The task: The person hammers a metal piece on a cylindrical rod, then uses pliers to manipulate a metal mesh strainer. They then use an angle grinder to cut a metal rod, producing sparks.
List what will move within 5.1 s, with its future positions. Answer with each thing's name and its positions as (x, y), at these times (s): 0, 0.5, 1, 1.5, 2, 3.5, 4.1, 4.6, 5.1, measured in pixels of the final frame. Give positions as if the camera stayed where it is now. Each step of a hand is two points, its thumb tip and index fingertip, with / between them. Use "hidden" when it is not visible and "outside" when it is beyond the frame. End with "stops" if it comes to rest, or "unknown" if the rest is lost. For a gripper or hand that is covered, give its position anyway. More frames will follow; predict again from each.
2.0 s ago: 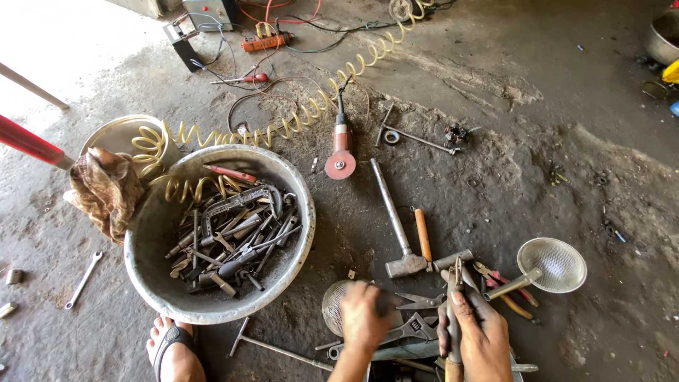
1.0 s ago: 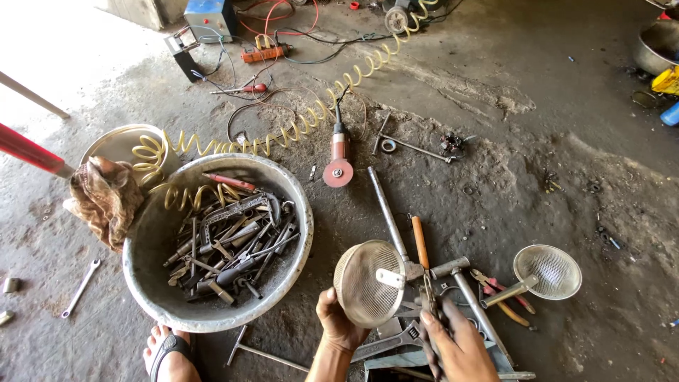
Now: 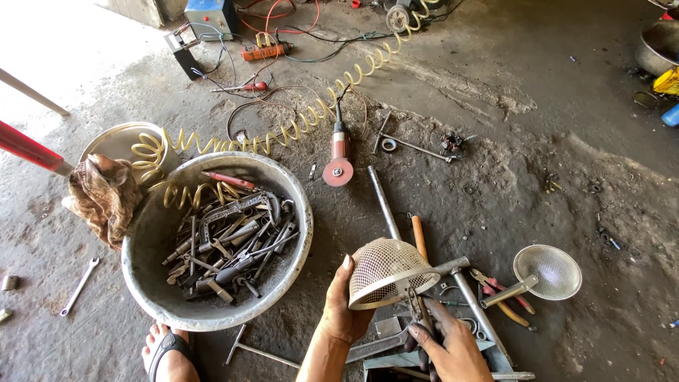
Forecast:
handleless mesh strainer bowl: (390, 274) (394, 273) (396, 244) (399, 241) (397, 250) (399, 252) (392, 253) (383, 252) (391, 250)
strainer handle with wooden grip: (429, 354) (431, 354) (416, 346) (413, 343) (417, 350) (412, 353) (414, 353) stops
left hand: (346, 258)/(378, 250) (352, 258)/(384, 243) (361, 230)/(385, 221) (361, 220)/(388, 220) (359, 233)/(391, 228) (346, 282)/(363, 224) (404, 276)/(399, 264) (405, 279)/(393, 258) (393, 267)/(393, 258)
right hand: (409, 326)/(412, 306) (415, 323)/(415, 306) (411, 293)/(399, 285) (411, 291)/(400, 279) (415, 302)/(407, 286) (415, 301)/(406, 294) stops

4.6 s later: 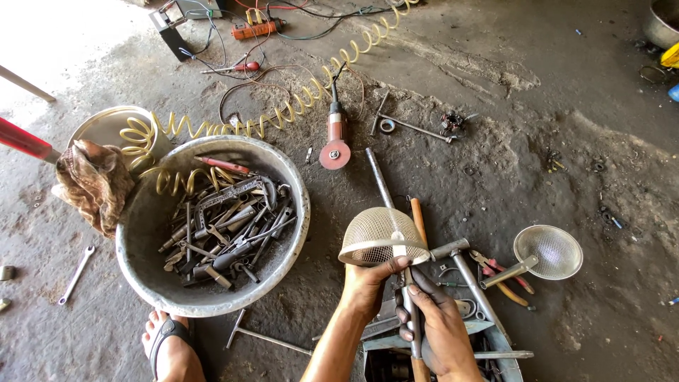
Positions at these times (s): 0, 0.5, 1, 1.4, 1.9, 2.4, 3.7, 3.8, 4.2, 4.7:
handleless mesh strainer bowl: (383, 237) (391, 234) (399, 235) (397, 237) (399, 242) (401, 245) (397, 244) (397, 244) (397, 245) (392, 243)
left hand: (405, 263)/(393, 242) (393, 251)/(393, 242) (394, 256)/(395, 251) (403, 263)/(401, 251) (407, 269)/(404, 253) (400, 265)/(400, 254) (405, 265)/(403, 253) (403, 262)/(400, 249) (401, 261)/(400, 246) (404, 266)/(398, 254)

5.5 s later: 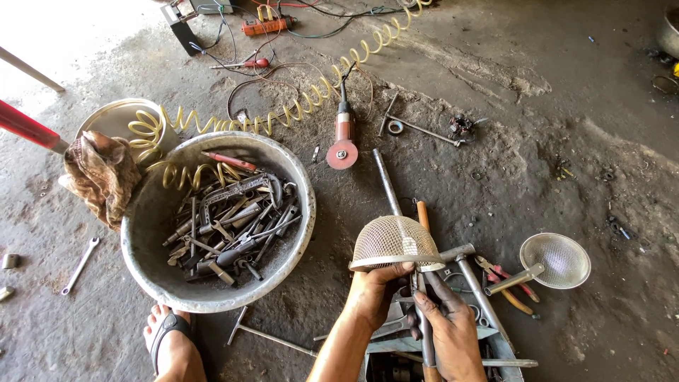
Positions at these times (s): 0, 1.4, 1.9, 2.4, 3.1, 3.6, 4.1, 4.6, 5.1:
handleless mesh strainer bowl: (396, 244) (329, 255) (318, 262) (343, 248) (395, 244) (410, 241) (395, 245) (383, 248) (377, 250)
strainer handle with wooden grip: (426, 344) (374, 345) (363, 347) (381, 345) (407, 332) (409, 332) (398, 330) (391, 328) (389, 331)
left hand: (409, 266)/(402, 257) (361, 267)/(379, 252) (354, 268)/(377, 248) (373, 269)/(381, 255) (396, 273)/(387, 264) (411, 266)/(416, 263) (394, 268)/(398, 270) (381, 267)/(385, 269) (376, 266)/(379, 270)
right hand: (418, 296)/(419, 274) (361, 311)/(383, 281) (351, 315)/(372, 279) (379, 300)/(383, 278) (407, 289)/(417, 268) (406, 287)/(427, 267) (394, 290)/(421, 280) (448, 295)/(453, 292) (393, 311)/(393, 295)

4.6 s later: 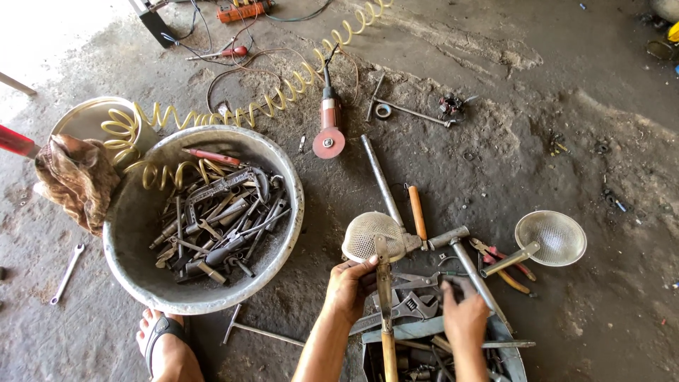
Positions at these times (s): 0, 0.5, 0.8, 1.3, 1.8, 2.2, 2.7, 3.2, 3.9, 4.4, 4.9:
handleless mesh strainer bowl: (375, 239) (369, 241) (371, 240) (370, 238) (371, 238) (372, 239) (372, 239) (372, 240) (370, 241) (359, 241) (346, 252)
strainer handle with wooden grip: (386, 320) (384, 323) (384, 319) (384, 317) (386, 318) (385, 318) (386, 319) (386, 319) (386, 319) (378, 319) (356, 322)
small flat metal plate: hidden hidden hidden (413, 265) (395, 269) stops
left hand: (374, 259)/(378, 260) (368, 258)/(371, 261) (368, 259)/(372, 261) (369, 258)/(373, 259) (372, 258)/(376, 259) (372, 258)/(376, 259) (373, 258)/(378, 259) (373, 258)/(378, 259) (371, 259)/(375, 260) (360, 258)/(362, 260) (331, 268)/(339, 270)
right hand: (444, 282)/(449, 278) (390, 300)/(389, 284) (388, 286)/(383, 273) (424, 270)/(425, 265) (400, 276)/(404, 268) (400, 274)/(403, 267) (399, 275)/(402, 269) (399, 277)/(402, 271) (398, 276)/(402, 269) (400, 277)/(403, 266) (403, 275)/(403, 272)

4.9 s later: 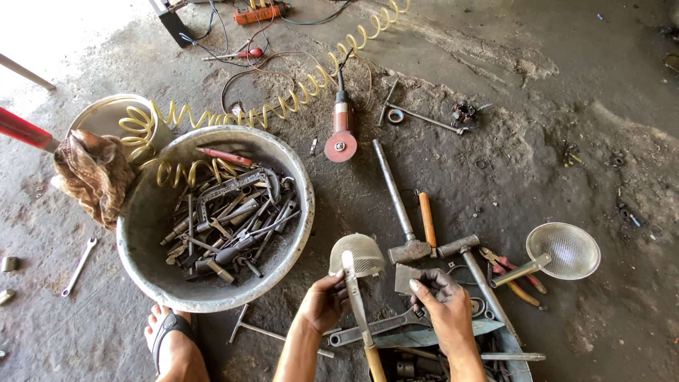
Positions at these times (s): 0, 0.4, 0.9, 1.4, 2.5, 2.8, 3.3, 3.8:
handleless mesh strainer bowl: (356, 257) (348, 270) (329, 280) stops
strainer handle with wooden grip: (364, 329) (355, 336) (304, 356) stops
small flat metal plate: (407, 280) (412, 281) (418, 281) (416, 285) (419, 272) (421, 267) (416, 272) (414, 274)
left hand: (340, 272)/(349, 275) (319, 271)/(329, 277) (400, 271)/(396, 264) (410, 282)/(412, 277) (409, 272)/(408, 256) (410, 275)/(409, 265) (409, 275)/(410, 268) (411, 280)/(410, 272)
right hand: (414, 284)/(414, 281) (416, 289)/(418, 279) (427, 286)/(424, 290) (432, 288)/(431, 276) (435, 285)/(438, 280) (433, 283)/(433, 273) (430, 286)/(428, 284) (429, 286)/(425, 297)

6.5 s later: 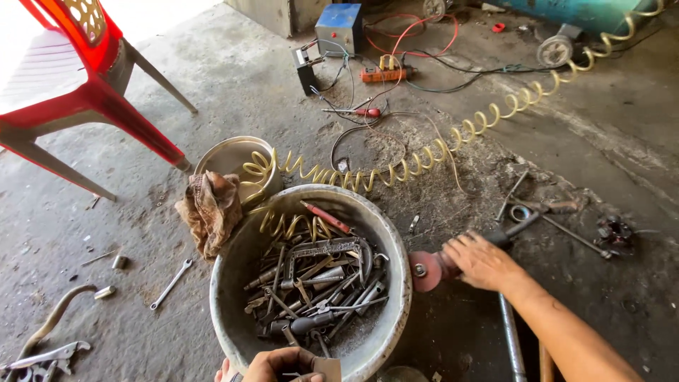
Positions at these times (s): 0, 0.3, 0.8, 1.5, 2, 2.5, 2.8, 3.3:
small flat metal plate: (326, 370) (334, 377) outside outside outside outside (408, 360) (417, 308)
red angle grinder: (456, 261) (494, 300) outside outside outside outside outside hidden
left hand: (317, 378)/(318, 368) (324, 380)/(327, 372) outside outside outside outside (404, 358)/(403, 349) (411, 304)/(408, 295)
right hand: (466, 276)/(449, 244) (501, 308)/(489, 261) outside/(613, 330) outside outside outside outside unknown

